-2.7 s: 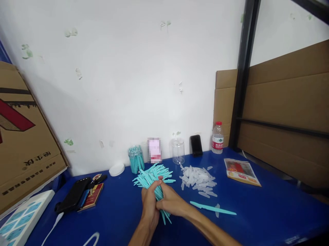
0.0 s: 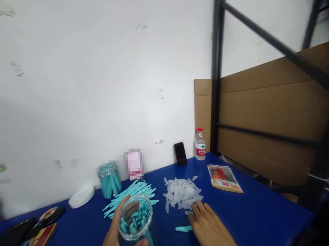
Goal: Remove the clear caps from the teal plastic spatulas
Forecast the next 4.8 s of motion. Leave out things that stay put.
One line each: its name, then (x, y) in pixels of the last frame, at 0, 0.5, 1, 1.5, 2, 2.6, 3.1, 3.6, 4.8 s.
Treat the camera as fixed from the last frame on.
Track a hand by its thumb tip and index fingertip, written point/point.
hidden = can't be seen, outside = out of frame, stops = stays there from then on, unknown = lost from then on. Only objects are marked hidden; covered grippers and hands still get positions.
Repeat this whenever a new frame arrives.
clear plastic jar: hidden (144, 224) (158, 238) (183, 198) (164, 163) (166, 171) (160, 178) (139, 207) (140, 206)
bunch of teal spatulas: hidden (143, 223) (156, 240) (178, 201) (163, 166) (165, 172) (160, 179) (141, 208) hidden
bunch of teal spatulas: (131, 194) (131, 194) (131, 194) (131, 194) (140, 197) (140, 208) (115, 189) (110, 152) (138, 189)
teal plastic spatula: (185, 229) (133, 181) hidden hidden hidden hidden hidden hidden hidden
right hand: (192, 223)/(190, 216) (137, 184)/(139, 187) outside/(161, 205) (179, 210)/(183, 176) (161, 162)/(167, 152) (163, 169)/(170, 160) (157, 178)/(163, 163) (135, 221)/(141, 190) (140, 220)/(139, 181)

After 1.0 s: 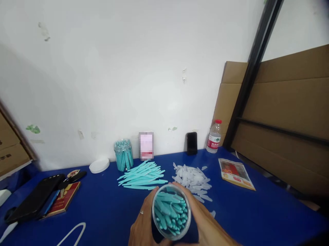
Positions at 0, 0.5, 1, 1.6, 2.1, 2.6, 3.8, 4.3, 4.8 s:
clear plastic jar: (171, 213) (197, 184) (177, 150) (178, 157) (173, 163) (152, 184) stops
bunch of teal spatulas: (171, 215) (194, 186) (177, 152) (179, 158) (175, 163) (156, 185) hidden hidden hidden
bunch of teal spatulas: (142, 176) (142, 176) (151, 175) (151, 185) (131, 164) (133, 128) (155, 168) hidden hidden
right hand: outside/(176, 187) (195, 194)/(200, 164) (176, 147)/(182, 140) (177, 154)/(184, 147) (173, 162)/(179, 149) (150, 195)/(156, 170) (157, 195)/(155, 161) (159, 143)/(153, 144) (156, 149)/(155, 138)

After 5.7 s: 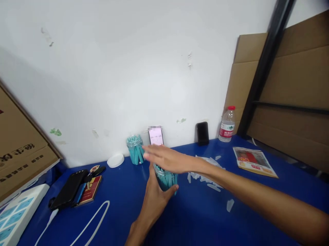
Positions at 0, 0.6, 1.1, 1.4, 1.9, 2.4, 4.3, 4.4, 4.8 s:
clear plastic jar: (167, 178) (182, 151) (187, 138) stops
clear plastic jar: (136, 150) (136, 150) (136, 148) (139, 155) (139, 185) (170, 182) (126, 190) (127, 189) (127, 184)
bunch of capped teal spatulas: (136, 151) (136, 151) (136, 148) (139, 155) (139, 185) (173, 181) (173, 182) (173, 178) (171, 176)
left hand: (175, 181)/(155, 157) (152, 177)/(135, 161) (145, 151)/(128, 145) (146, 156)/(134, 151) (146, 190)/(132, 174) (156, 196)/(162, 165) (160, 193)/(169, 167) (161, 192)/(169, 167) (159, 193)/(165, 181)
right hand: (147, 156)/(141, 148) (176, 149)/(187, 120) (182, 134)/(194, 118) (164, 133)/(165, 126) (168, 147)/(160, 148) (186, 162)/(176, 163) unknown

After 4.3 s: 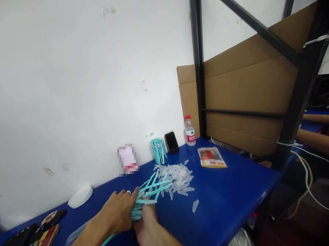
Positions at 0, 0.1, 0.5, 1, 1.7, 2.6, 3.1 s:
clear plastic jar: (85, 232) (86, 230) (88, 223) (85, 228) (111, 214) outside outside
bunch of capped teal spatulas: (142, 202) (143, 197) (140, 196) (138, 197) (125, 209) (130, 220) (129, 217)
left hand: (128, 220)/(140, 186) (129, 218)/(140, 186) (128, 220)/(135, 204) (131, 212)/(138, 190) (101, 234)/(115, 194) outside/(68, 227) outside/(15, 237)

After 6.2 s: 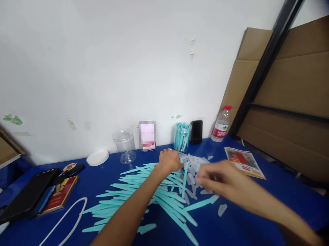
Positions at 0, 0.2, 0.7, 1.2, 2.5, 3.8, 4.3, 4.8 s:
bunch of capped teal spatulas: (141, 197) (141, 197) (141, 197) (141, 197) (141, 197) (148, 195) (146, 192) (145, 192)
capped teal spatula: (200, 204) (200, 204) (200, 204) (200, 204) (200, 204) (200, 204) (200, 204) (207, 201)
teal plastic spatula: (185, 180) (185, 180) (191, 181) (191, 180) (193, 174) hidden hidden hidden
pile of clear caps: (196, 171) (196, 171) (196, 171) (196, 171) (196, 171) (206, 166) (204, 164) (207, 166)
left hand: (184, 164)/(176, 159) (181, 164)/(175, 161) (182, 166)/(176, 165) (178, 159)/(175, 163) (140, 168)/(139, 181) (152, 178)/(154, 168) (180, 216)/(191, 192) (180, 211)/(186, 193)
right hand: (200, 181)/(203, 187) (193, 171)/(186, 171) (197, 169)/(189, 170) (197, 172)/(195, 170) (205, 153)/(199, 157) (188, 195)/(193, 200) (196, 190)/(194, 183) (228, 194)/(222, 194)

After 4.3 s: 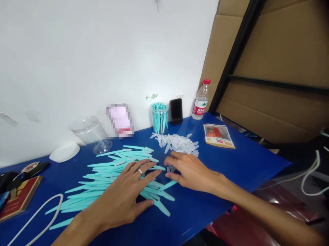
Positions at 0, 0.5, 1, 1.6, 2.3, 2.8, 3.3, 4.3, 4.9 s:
bunch of capped teal spatulas: (113, 184) (114, 183) (120, 174) (122, 182) (120, 185) (115, 188) (108, 188) (95, 190) (95, 195)
capped teal spatula: (169, 184) (179, 179) (192, 178) hidden hidden hidden hidden hidden hidden
pile of clear caps: (177, 146) (181, 147) (181, 147) (177, 149) (183, 150) stops
clear plastic cap: (194, 181) (194, 181) (202, 188) hidden hidden hidden hidden hidden hidden
left hand: (151, 198)/(162, 174) (152, 193)/(159, 175) (182, 180)/(189, 178) (108, 182)/(111, 182) (112, 210)/(106, 174) (113, 210)/(107, 173) (152, 188)/(144, 156) (140, 170)/(145, 159) (142, 171)/(140, 156)
right hand: (169, 171)/(168, 164) (198, 170)/(193, 170) (212, 190)/(204, 190) (184, 147)/(180, 145) (108, 165)/(110, 164) (148, 158)/(144, 152) (163, 183)/(158, 178) (146, 161)/(147, 157) (139, 155)/(146, 165)

